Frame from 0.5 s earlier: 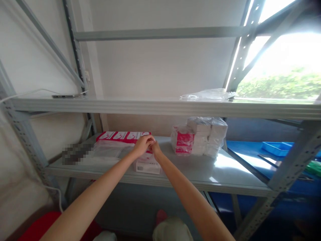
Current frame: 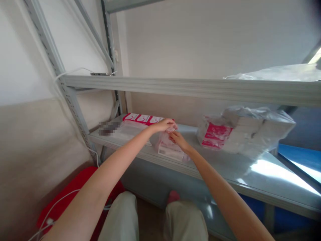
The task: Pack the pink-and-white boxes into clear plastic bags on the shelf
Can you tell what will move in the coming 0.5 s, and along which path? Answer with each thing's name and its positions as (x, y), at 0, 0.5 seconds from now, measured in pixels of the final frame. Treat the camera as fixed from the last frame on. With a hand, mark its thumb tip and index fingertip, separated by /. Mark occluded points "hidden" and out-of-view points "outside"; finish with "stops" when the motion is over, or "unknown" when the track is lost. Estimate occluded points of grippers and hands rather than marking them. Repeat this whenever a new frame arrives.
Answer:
left hand: (177, 126)/(177, 130) (171, 129)/(171, 127)

